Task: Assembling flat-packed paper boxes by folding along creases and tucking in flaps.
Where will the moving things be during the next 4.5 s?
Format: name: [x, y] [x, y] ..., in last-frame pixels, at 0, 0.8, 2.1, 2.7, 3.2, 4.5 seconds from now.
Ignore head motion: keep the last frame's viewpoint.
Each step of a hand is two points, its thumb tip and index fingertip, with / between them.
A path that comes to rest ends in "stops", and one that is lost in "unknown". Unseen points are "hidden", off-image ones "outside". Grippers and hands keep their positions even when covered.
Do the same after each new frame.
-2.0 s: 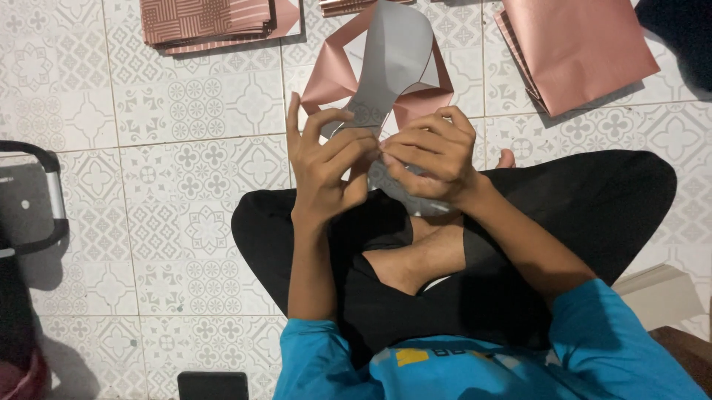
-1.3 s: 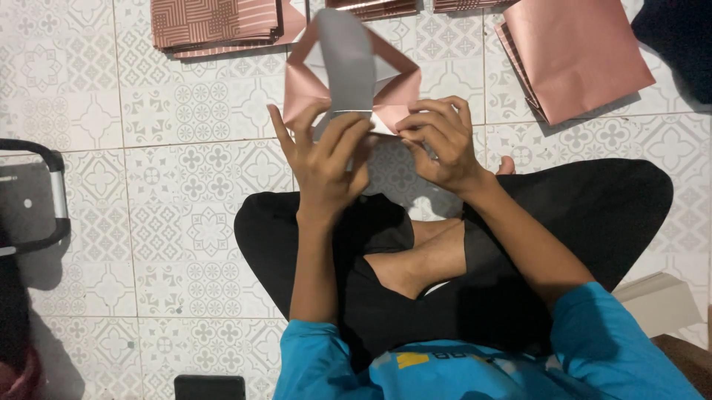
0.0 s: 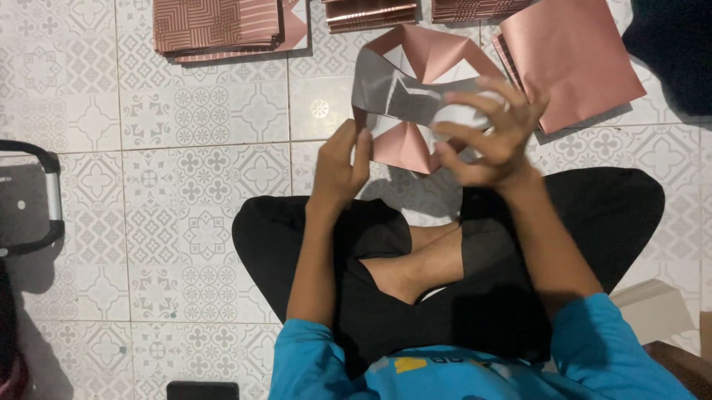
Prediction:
rose-gold patterned paper box: [421, 98] [446, 81] [446, 76] [455, 73] [461, 77] [465, 84]
left hand: [367, 131]/[367, 145] [419, 163]/[398, 148] [425, 140]/[431, 138] [429, 140]/[426, 133] [424, 154]/[422, 145] [414, 148]/[413, 153]
right hand: [431, 143]/[436, 127] [447, 133]/[450, 134] [443, 133]/[450, 128] [442, 138]/[445, 142] [441, 137]/[443, 141] [424, 145]/[424, 144]

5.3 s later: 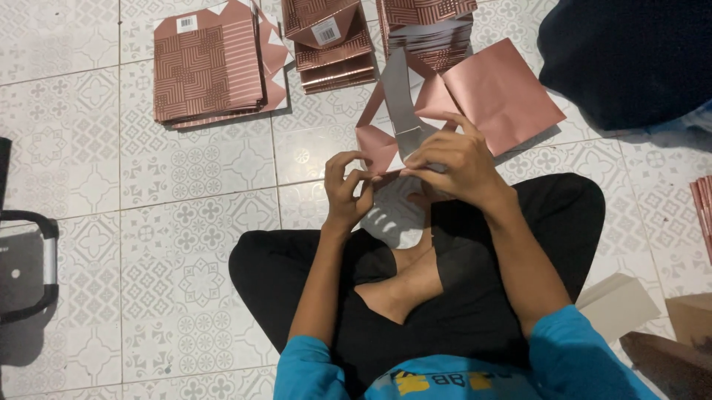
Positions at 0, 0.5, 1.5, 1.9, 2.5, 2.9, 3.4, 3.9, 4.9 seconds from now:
rose-gold patterned paper box: [405, 120] [407, 126] [367, 168] [368, 162] [374, 165] [369, 178] [374, 159] [375, 161] [370, 161]
left hand: [382, 172]/[373, 177] [394, 175]/[361, 149] [413, 181]/[394, 132] [408, 190]/[389, 141] [395, 189]/[383, 143] [384, 180]/[392, 150] [388, 167]/[384, 174] [392, 182]/[389, 161] [392, 166]/[386, 169]
right hand: [407, 168]/[417, 168] [427, 168]/[437, 164] [402, 156]/[396, 154] [405, 155]/[402, 156] [395, 191]/[404, 165] [406, 173]/[406, 155] [401, 172]/[420, 146] [408, 153]/[414, 153] [405, 157]/[407, 156]

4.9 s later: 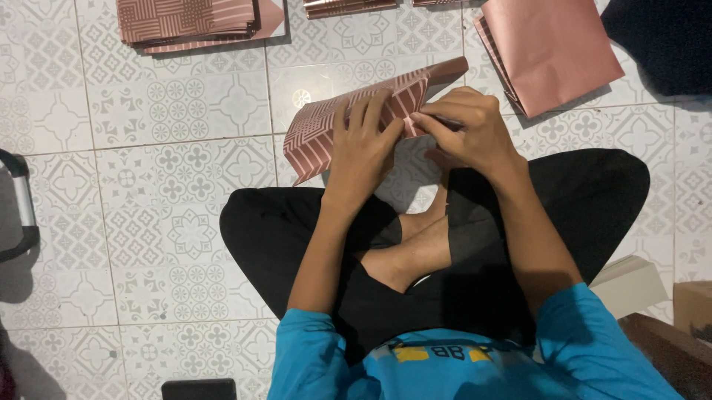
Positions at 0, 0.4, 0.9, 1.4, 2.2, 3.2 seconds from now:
rose-gold patterned paper box: [373, 117] [362, 138] [385, 164] [375, 86] [352, 141] [366, 137]
left hand: [400, 125]/[392, 129] [384, 124]/[396, 113] [400, 151]/[410, 135] [413, 217]/[428, 127] [376, 169]/[384, 125] [385, 161]/[394, 119]
right hand: [416, 115]/[419, 114] [417, 135]/[414, 99] [422, 139]/[421, 135] [461, 61]/[449, 49] [445, 109]/[441, 119] [420, 127]/[416, 131]

